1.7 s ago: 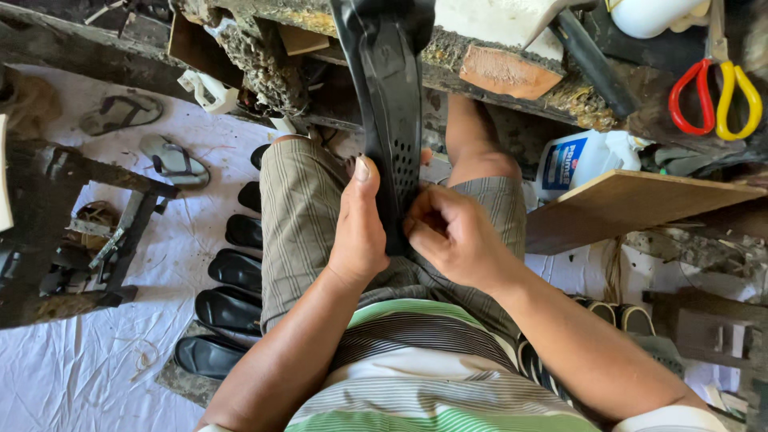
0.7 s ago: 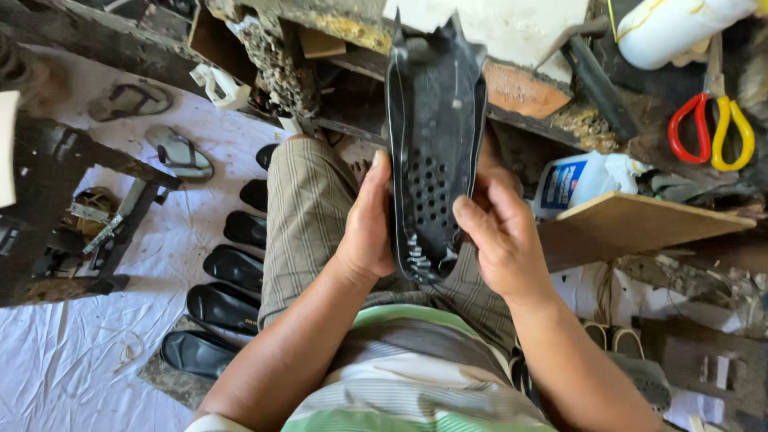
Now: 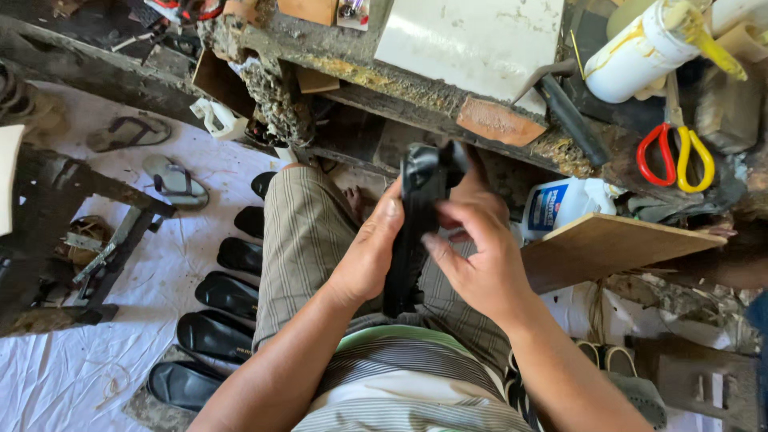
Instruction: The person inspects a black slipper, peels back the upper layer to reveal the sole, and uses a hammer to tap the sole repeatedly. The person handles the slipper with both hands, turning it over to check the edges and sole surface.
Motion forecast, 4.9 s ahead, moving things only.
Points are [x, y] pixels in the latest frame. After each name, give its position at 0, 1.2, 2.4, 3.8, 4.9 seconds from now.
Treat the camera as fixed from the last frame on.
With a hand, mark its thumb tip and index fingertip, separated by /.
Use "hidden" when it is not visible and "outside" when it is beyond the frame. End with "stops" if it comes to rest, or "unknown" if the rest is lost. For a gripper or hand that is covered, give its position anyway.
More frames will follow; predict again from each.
black slipper with perforated sole: [418, 222] [379, 247] [358, 244] [401, 263] [403, 216]
left hand: [395, 197]/[414, 160] [369, 194]/[400, 201] [339, 187]/[376, 198] [389, 224]/[422, 223] [387, 190]/[404, 159]
right hand: [426, 234]/[438, 202] [388, 244]/[389, 255] [365, 254]/[372, 245] [404, 277]/[404, 277] [397, 253]/[404, 243]

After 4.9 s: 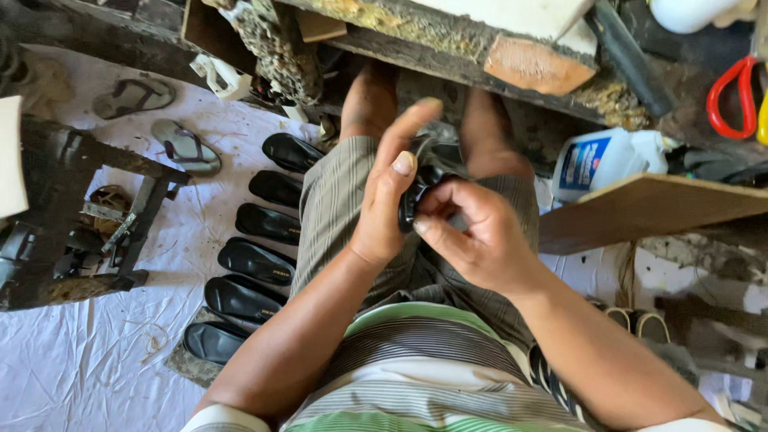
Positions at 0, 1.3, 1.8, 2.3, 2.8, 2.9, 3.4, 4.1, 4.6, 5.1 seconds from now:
black slipper with perforated sole: [422, 186] [433, 192] [444, 185] [451, 194] [445, 177] [453, 174] [444, 145] [429, 121] [438, 133] [453, 128]
left hand: [404, 158]/[423, 118] [429, 143]/[445, 150] [440, 124]/[449, 157] [435, 132]/[450, 157] [422, 128]/[442, 123] [419, 129]/[443, 115] [414, 106]/[431, 90] [399, 106]/[403, 62] [396, 113]/[418, 91] [399, 101]/[463, 86]
right hand: [416, 227]/[424, 215] [431, 231]/[425, 220] [442, 218]/[434, 211] [438, 235]/[443, 235] [458, 219]/[465, 208] [489, 198]/[484, 207] [434, 235]/[476, 176] [450, 195]/[465, 147] [496, 182]/[471, 152] [438, 219]/[484, 136]

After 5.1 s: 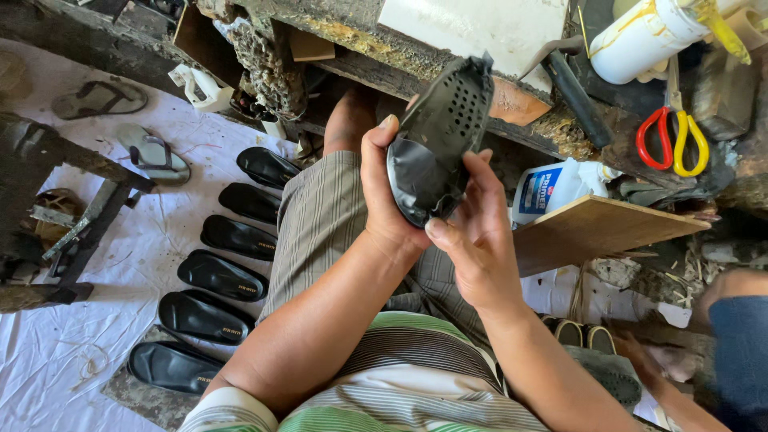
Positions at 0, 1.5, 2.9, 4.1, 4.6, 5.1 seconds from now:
black slipper with perforated sole: [440, 142] [428, 157] [443, 166] [419, 152] [425, 164] [425, 146]
left hand: [394, 114]/[449, 106] [403, 130]/[400, 103] [442, 141]/[431, 93] [419, 146]/[416, 134] [418, 150]/[435, 147] [418, 152]/[418, 127]
right hand: [425, 223]/[467, 151] [422, 214]/[437, 210] [438, 224]/[450, 195] [430, 237]/[437, 237] [429, 233]/[441, 230] [430, 235]/[439, 215]

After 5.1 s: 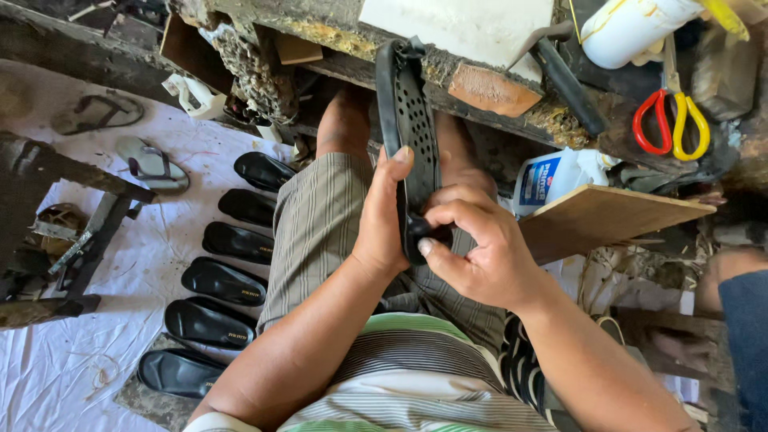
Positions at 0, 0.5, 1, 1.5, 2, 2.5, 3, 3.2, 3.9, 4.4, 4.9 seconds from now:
black slipper with perforated sole: [410, 146] [405, 125] [400, 125] [411, 116] [509, 130] [516, 128] [381, 186] [330, 208] [335, 203] [333, 206] [346, 209]
hammer with black handle: [560, 74] [560, 74] [560, 74] [560, 74] [560, 74] [560, 74] [560, 74] [568, 84] [402, 146] [380, 190] [386, 219]
left hand: [405, 153]/[405, 127] [411, 176]/[410, 135] [402, 169]/[407, 129] [414, 182]/[415, 116] [414, 168]/[447, 140] [440, 203]/[442, 193] [351, 217]/[347, 168] [302, 211]/[309, 188] [303, 230]/[304, 217] [315, 214]/[318, 204] [327, 223]/[328, 215]
right hand: [418, 237]/[426, 216] [419, 246]/[427, 243] [418, 234]/[424, 229] [420, 244]/[425, 229] [496, 183]/[504, 158] [499, 186]/[507, 187] [533, 116]/[553, 84] [572, 107]/[581, 72] [385, 186]/[396, 175] [377, 196]/[392, 197] [360, 226]/[376, 228]

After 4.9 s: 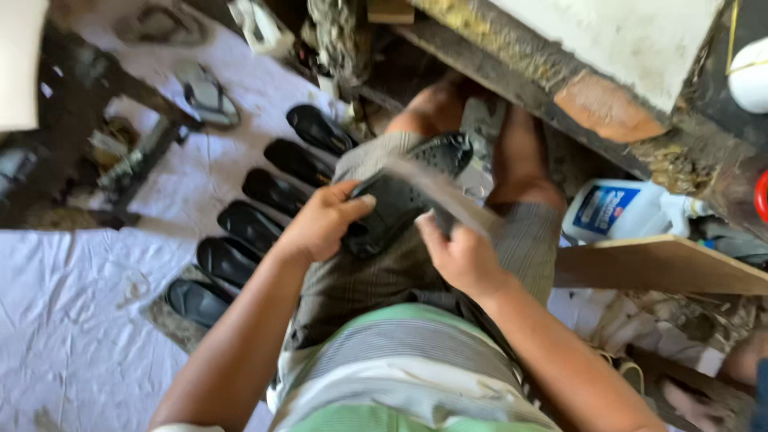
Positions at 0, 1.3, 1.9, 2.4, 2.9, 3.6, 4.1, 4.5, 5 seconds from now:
black slipper with perforated sole: [402, 196] [376, 219] [384, 216] [385, 223] [388, 224] [389, 221] [392, 223] [395, 220] [415, 172]
hammer with black handle: [442, 216] [496, 197] [449, 193] [457, 164] [427, 157] [418, 198] [440, 258] [422, 255] [492, 238]
left hand: [379, 207]/[381, 197] [392, 143]/[390, 137] [403, 165]/[400, 153] [408, 168]/[404, 158] [421, 169]/[415, 159] [341, 115]/[414, 134] [339, 131]/[404, 138] [356, 132]/[403, 137] [445, 126]/[414, 92]
right hand: [413, 217]/[428, 223] [480, 220]/[487, 217] [445, 203]/[453, 202] [431, 183]/[442, 182] [428, 178]/[444, 190] [414, 208]/[428, 215] [408, 273]/[419, 273] [415, 272]/[427, 264] [463, 254]/[468, 260]

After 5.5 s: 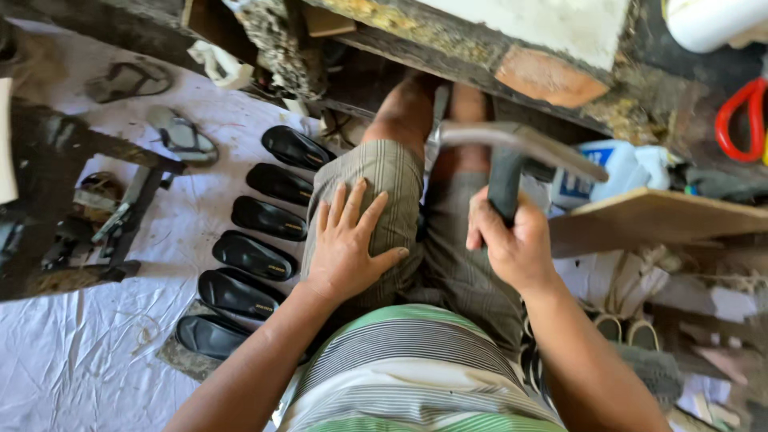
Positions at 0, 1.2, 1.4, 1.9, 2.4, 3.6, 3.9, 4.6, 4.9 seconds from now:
black slipper with perforated sole: hidden [378, 175] [380, 171] [382, 177] [381, 168] [359, 230] [359, 225] [361, 229] [365, 224]
hammer with black handle: [505, 178] [501, 182] [421, 188] [409, 160] [415, 200] [461, 172] [423, 155] [411, 194] [411, 222]
left hand: [404, 254]/[387, 195] [349, 236]/[329, 181] [357, 233]/[333, 181] [358, 228]/[337, 180] [369, 233]/[330, 175] [337, 135]/[368, 141] [338, 134]/[371, 150] [309, 140]/[378, 147] [307, 144]/[374, 147]
right hand: [472, 202]/[467, 220] [475, 213]/[465, 202] [408, 207]/[413, 194] [405, 187]/[423, 188] [387, 212]/[395, 207] [416, 185]/[421, 181] [398, 186]/[407, 178] [384, 221]/[405, 222] [391, 245]/[417, 257]

